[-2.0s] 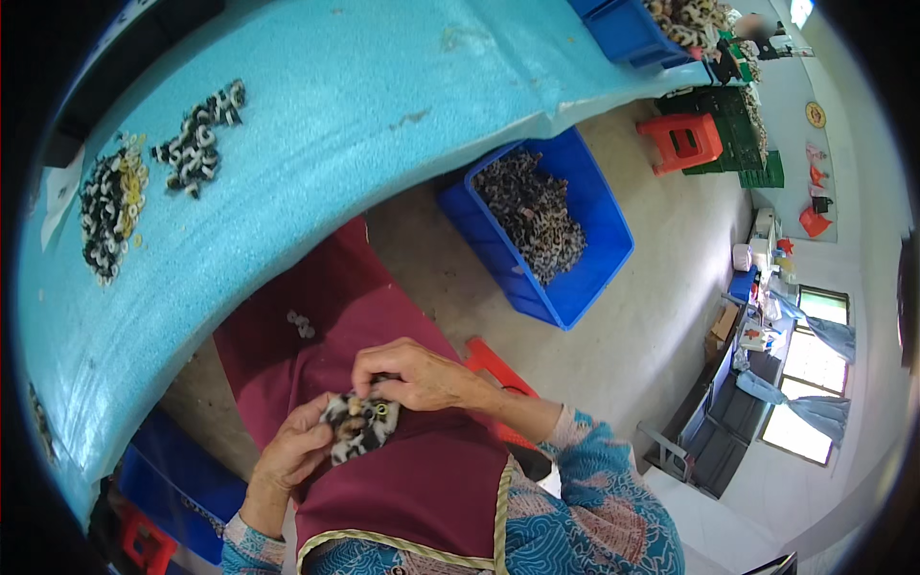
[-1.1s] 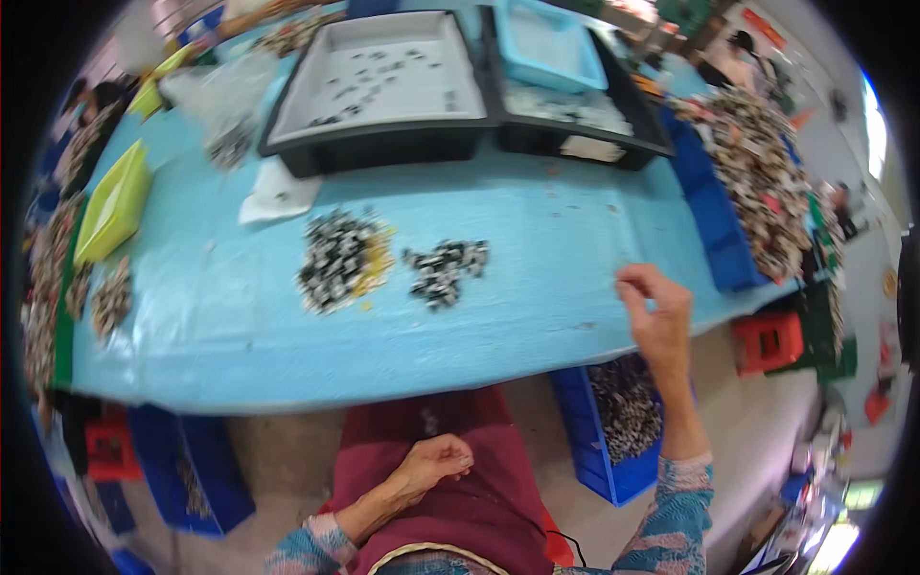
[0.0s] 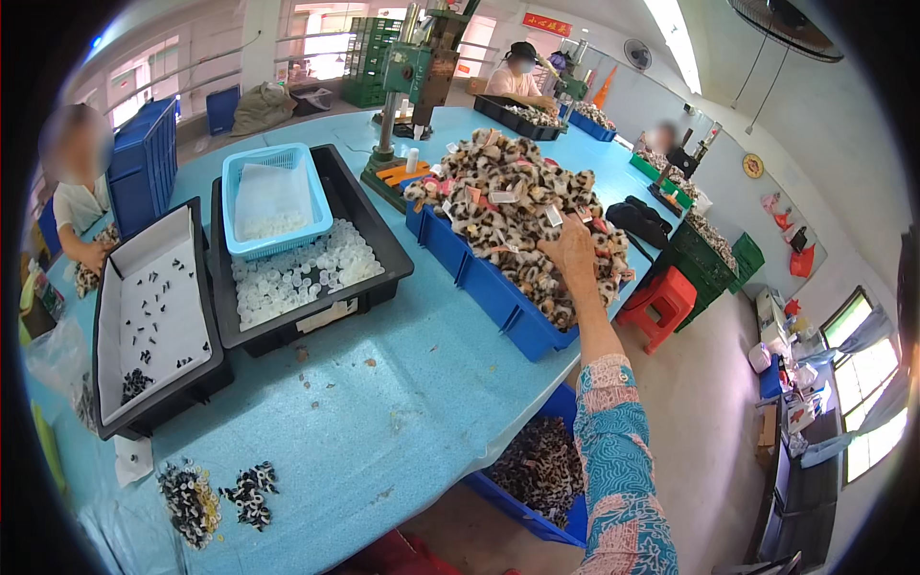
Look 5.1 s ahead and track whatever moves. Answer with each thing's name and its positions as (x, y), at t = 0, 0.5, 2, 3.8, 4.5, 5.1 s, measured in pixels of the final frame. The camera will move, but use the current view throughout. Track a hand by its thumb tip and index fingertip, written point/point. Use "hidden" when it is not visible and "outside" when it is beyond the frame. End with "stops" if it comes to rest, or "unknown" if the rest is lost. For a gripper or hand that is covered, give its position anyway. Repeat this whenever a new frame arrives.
handful of leopard-print plush skins: (546, 237) (503, 217) (419, 354) stops
handful of leopard-print plush skins: hidden hidden (442, 223) (453, 310) stops
handful of leopard-print plush skins: hidden hidden hidden (471, 184) (431, 239) (431, 239)
right hand: (539, 245)/(556, 213) (508, 214)/(501, 200) (460, 232)/(463, 205) (471, 177)/(478, 169) (449, 276)/(445, 263) (448, 197)/(444, 181)

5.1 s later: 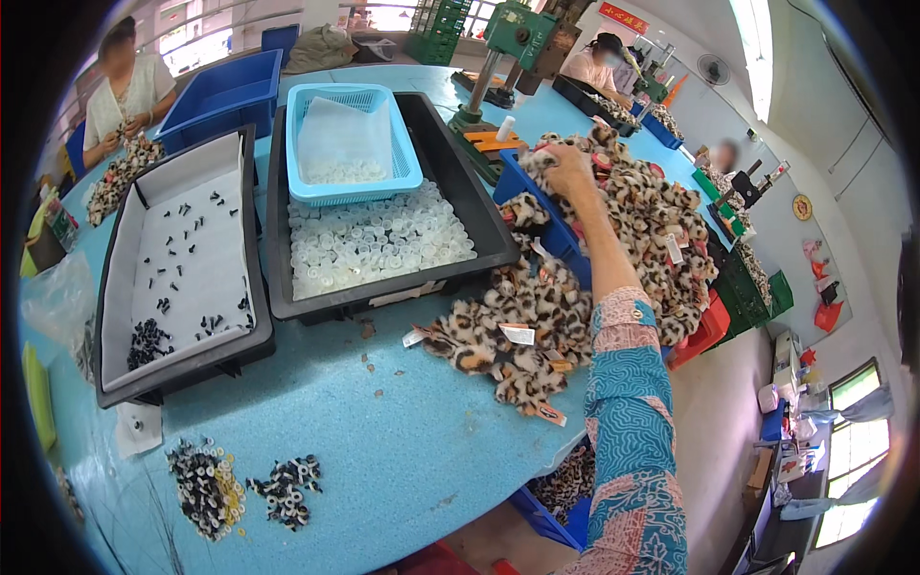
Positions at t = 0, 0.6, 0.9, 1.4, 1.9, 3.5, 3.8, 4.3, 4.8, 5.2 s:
leopard-print plush skin with tan loop: (546, 162) (497, 487) outside outside outside outside outside stops
right hand: (541, 178)/(538, 160) (510, 485)/(499, 451) outside outside outside outside outside outside outside outside

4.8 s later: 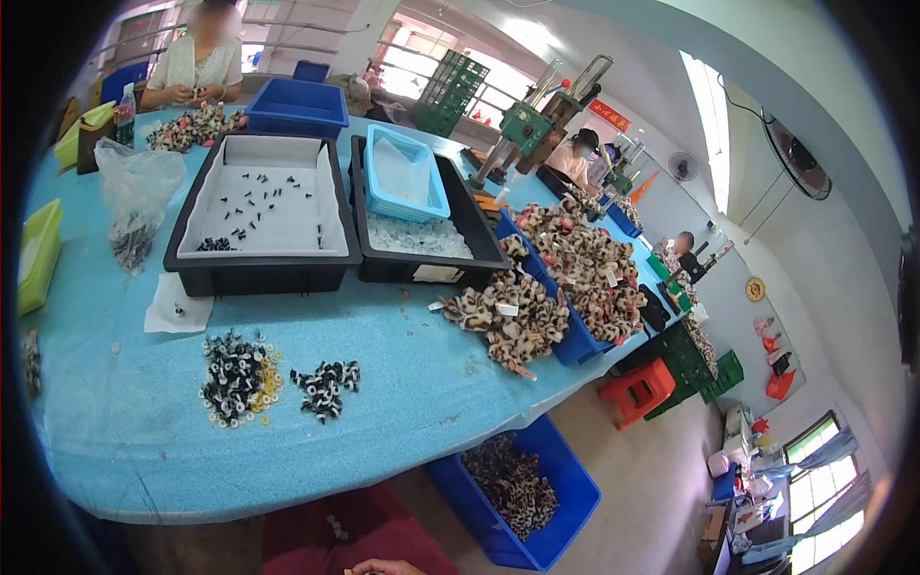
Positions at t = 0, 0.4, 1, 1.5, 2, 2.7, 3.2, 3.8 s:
leopard-print plush skin with tan loop: (367, 569) outside (361, 556) (359, 526) (376, 553) (365, 568) (370, 574) (382, 569)
left hand: outside (350, 574)/outside (346, 548)/(336, 552) (358, 538)/(354, 543) (387, 570)/(379, 570) (382, 574)/(354, 552) outside/(365, 560) outside/(364, 560)
right hand: outside outside (358, 553)/(363, 547) (367, 543)/(377, 542) (390, 562)/(396, 552) (389, 567)/(383, 560) (391, 570)/(385, 566) (397, 567)/(395, 562)

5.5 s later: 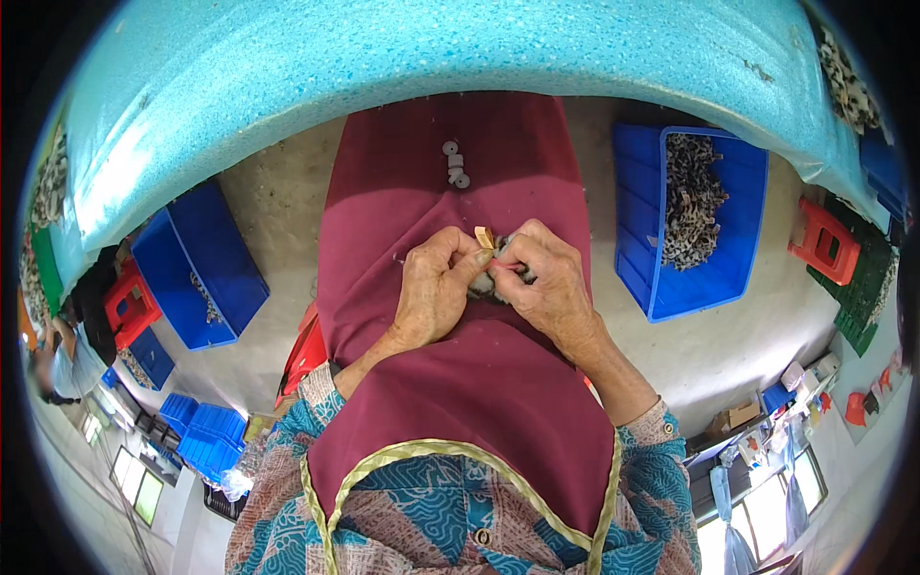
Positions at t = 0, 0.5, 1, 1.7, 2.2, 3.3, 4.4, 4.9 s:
leopard-print plush skin with tan loop: (489, 270) (492, 267) (486, 279) (499, 268) (490, 258) (490, 256) (469, 286) (473, 282)
left hand: (479, 252)/(480, 263) (475, 244)/(477, 255) (488, 254)/(488, 264) (480, 252)/(473, 259) (479, 242)/(472, 216) (484, 254)/(462, 210) (455, 342)/(490, 251) (466, 249)/(493, 251)
right hand: (502, 267)/(511, 264) (495, 256)/(507, 245) (501, 260)/(509, 257) (484, 267)/(494, 243) (513, 250)/(509, 224) (520, 263)/(524, 270) (508, 264)/(505, 241) (505, 249)/(501, 241)

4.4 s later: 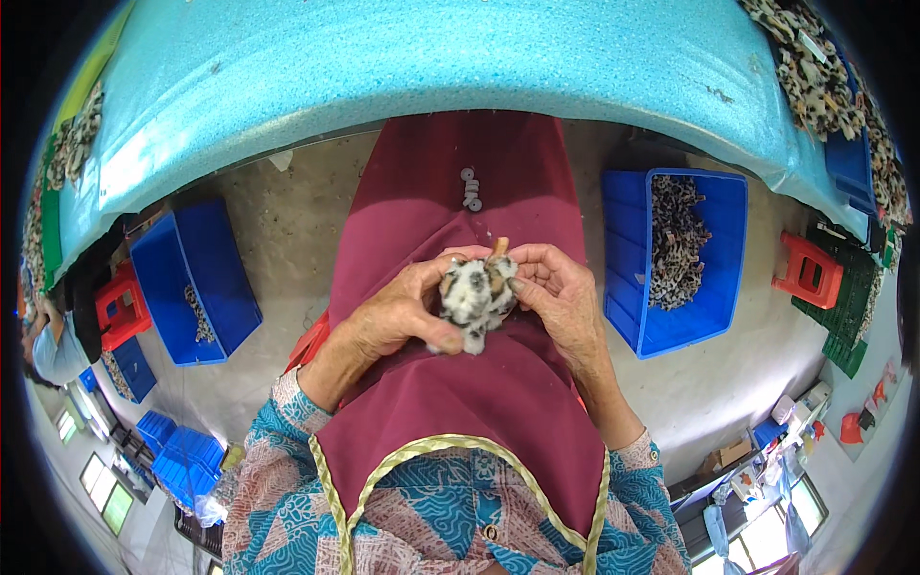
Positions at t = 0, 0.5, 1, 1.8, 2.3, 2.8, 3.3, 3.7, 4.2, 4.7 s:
leopard-print plush skin with tan loop: (476, 298) (479, 294) (482, 308) (485, 312) (481, 302) (444, 261) (420, 245) (453, 225) (462, 247) (471, 256)
black and white plastic toy eye: hidden hidden hidden hidden hidden hidden (589, 21) (607, 115) (491, 249) (509, 251)
left hand: (464, 343)/(497, 266) (476, 261)/(498, 268) (477, 270)/(503, 279) (482, 275)/(503, 285) (486, 276)/(500, 276) (442, 238)/(450, 237) (421, 223)/(426, 221) (433, 195)/(460, 194) (451, 215)/(470, 216) (452, 222)/(492, 224)
right hand: (512, 281)/(509, 260) (511, 263)/(506, 259) (522, 274)/(519, 288) (527, 282)/(527, 294) (516, 284)/(522, 282) (595, 28)/(597, 9) (587, 34)/(582, 3) (610, 123)/(608, 94) (498, 263)/(493, 238) (513, 261)/(514, 237)

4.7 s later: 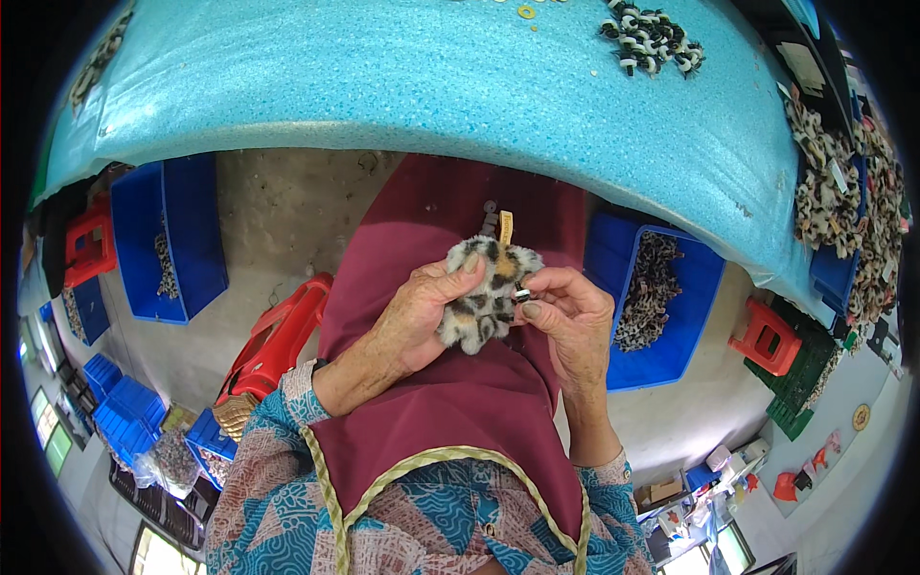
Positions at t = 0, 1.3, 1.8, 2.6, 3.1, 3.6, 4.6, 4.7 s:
leopard-print plush skin with tan loop: (484, 292) (479, 327) (473, 360) (449, 385) (449, 377) (466, 386) (456, 373) (456, 373)
left hand: (475, 257)/(508, 264) (477, 337)/(490, 309) (450, 353)/(484, 332) (445, 388)/(443, 377) (453, 363)/(447, 359) (444, 375)/(463, 377) (445, 366)/(447, 365) (447, 366)/(447, 364)
right hand: (523, 305)/(528, 282) (500, 331)/(503, 329) (493, 343)/(489, 323) (465, 396)/(480, 387) (476, 377)/(487, 363) (515, 307)/(521, 302) (477, 347)/(471, 327) (475, 348)/(471, 327)

